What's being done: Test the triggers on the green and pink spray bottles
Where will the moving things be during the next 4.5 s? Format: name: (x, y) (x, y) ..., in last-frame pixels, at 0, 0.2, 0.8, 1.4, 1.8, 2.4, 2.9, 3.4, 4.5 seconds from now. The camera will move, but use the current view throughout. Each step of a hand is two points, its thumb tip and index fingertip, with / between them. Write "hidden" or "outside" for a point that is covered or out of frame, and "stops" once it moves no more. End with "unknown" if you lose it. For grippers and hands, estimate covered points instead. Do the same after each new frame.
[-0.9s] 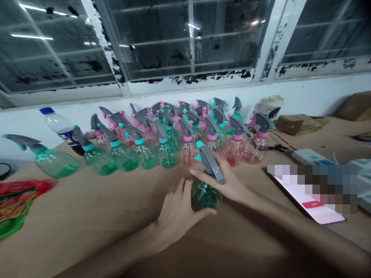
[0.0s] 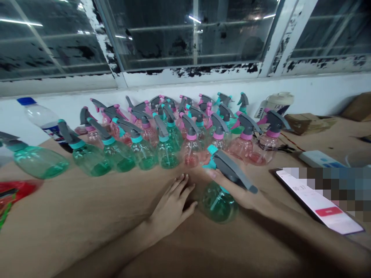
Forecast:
green spray bottle with grey and teal trigger: (220, 198) (221, 201) (221, 200) (224, 204) (223, 203) (223, 204) (223, 208) stops
right hand: (209, 172)/(216, 176) (212, 172)/(219, 182) (209, 179)/(211, 174) (209, 179)/(215, 179) (208, 179)/(208, 174) (210, 181)/(206, 172) (208, 188)/(207, 181) (207, 190)/(205, 165) (208, 188)/(209, 174)

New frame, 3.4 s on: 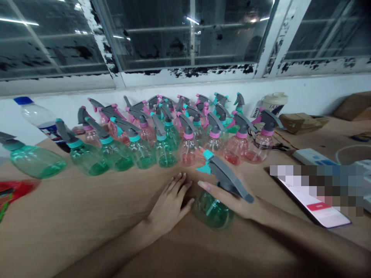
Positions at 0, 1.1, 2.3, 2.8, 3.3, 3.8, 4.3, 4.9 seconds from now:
green spray bottle with grey and teal trigger: (216, 203) (214, 203) (188, 236) (56, 224) (46, 184) (57, 169) (59, 161) (59, 161)
green spray bottle with grey and teal trigger: (87, 156) (87, 156) (87, 156) (87, 156) (87, 156) (86, 166) (91, 164) (111, 236)
left hand: (191, 199)/(190, 183) (191, 200)/(190, 183) (212, 264)/(202, 224) (62, 226)/(54, 212) (50, 182)/(38, 179) (62, 167)/(49, 166) (34, 192)/(25, 183) (103, 274)/(92, 220)
right hand: (202, 186)/(200, 162) (203, 184)/(204, 170) (160, 238)/(169, 190) (129, 248)/(142, 180) (90, 191)/(96, 165) (66, 166)/(80, 156) (69, 160)/(81, 156) (93, 255)/(105, 230)

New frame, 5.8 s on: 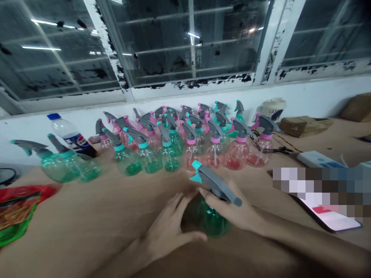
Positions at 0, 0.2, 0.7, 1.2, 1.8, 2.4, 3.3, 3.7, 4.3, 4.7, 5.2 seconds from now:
green spray bottle with grey and teal trigger: (213, 210) (215, 207) (217, 205) (217, 202) (218, 202) (217, 201) (217, 198) (220, 198) (220, 201) (223, 197) (222, 194)
left hand: (204, 239)/(197, 193) (182, 203)/(183, 184) (175, 192)/(176, 183) (179, 198)/(178, 182) stops
right hand: (204, 192)/(203, 189) (211, 191)/(206, 187) (201, 184)/(206, 183) (205, 181)/(215, 188) (201, 181)/(207, 181) (203, 182)/(202, 172) (206, 180)/(208, 182) (205, 178)/(208, 179) (208, 182)/(206, 173) (213, 174)/(219, 178) (209, 174)/(215, 174)

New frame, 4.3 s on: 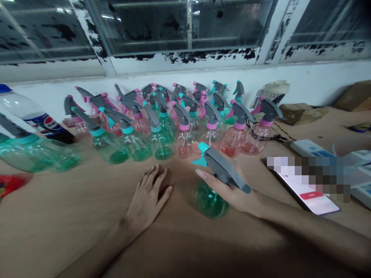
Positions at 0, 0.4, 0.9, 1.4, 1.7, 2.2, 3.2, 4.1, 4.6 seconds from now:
green spray bottle with grey and teal trigger: (212, 193) (215, 188) (215, 185) (214, 184) (213, 184) (206, 190) (96, 200) (82, 155) (75, 154)
left hand: (170, 187)/(168, 172) (169, 187)/(167, 171) (169, 186)/(166, 172) (168, 186)/(166, 172) (168, 187)/(167, 173) (182, 205)/(180, 179) (95, 203)/(78, 189) (83, 150)/(61, 148) (84, 155)/(71, 147)
right hand: (200, 174)/(199, 164) (207, 166)/(214, 170) (202, 166)/(209, 166) (203, 164)/(206, 167) (200, 166)/(199, 160) (188, 180)/(190, 160) (110, 232)/(127, 174) (152, 201)/(156, 193) (161, 202)/(165, 194)

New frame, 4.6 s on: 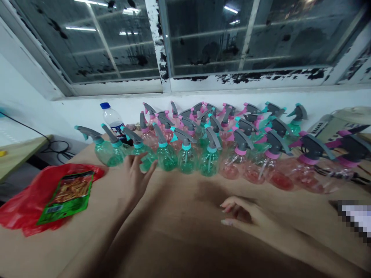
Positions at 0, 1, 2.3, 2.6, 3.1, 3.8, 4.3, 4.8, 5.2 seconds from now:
green spray bottle with grey and teal trigger: (166, 156) (182, 202) (276, 212) (282, 212) (279, 213) (280, 215) (285, 222) (287, 223) (288, 224)
left hand: (156, 160)/(145, 151) (193, 211)/(173, 200) (229, 212)/(226, 194) (229, 210)/(226, 193) stops
right hand: (224, 221)/(223, 212) (221, 231)/(216, 198) (271, 191)/(277, 193) (273, 188)/(278, 193) (268, 190)/(264, 182) (270, 191)/(270, 188) (270, 197)/(273, 195) unknown

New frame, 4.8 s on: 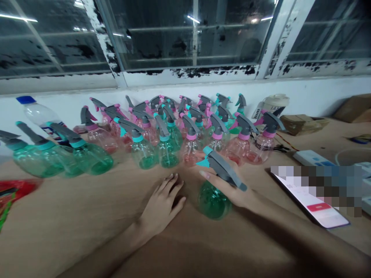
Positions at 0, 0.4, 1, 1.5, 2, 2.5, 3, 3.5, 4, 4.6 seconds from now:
green spray bottle with grey and teal trigger: (215, 194) (215, 194) (215, 194) (214, 194) (215, 194) (215, 194) (217, 196) (217, 200) (204, 215) (195, 210)
left hand: (183, 198)/(183, 183) (184, 198)/(183, 183) (184, 198)/(183, 183) (183, 198)/(183, 183) (183, 198)/(183, 183) (183, 198)/(183, 183) (183, 198)/(183, 182) (192, 211)/(192, 189) (216, 232)/(208, 200) (199, 217)/(197, 184)

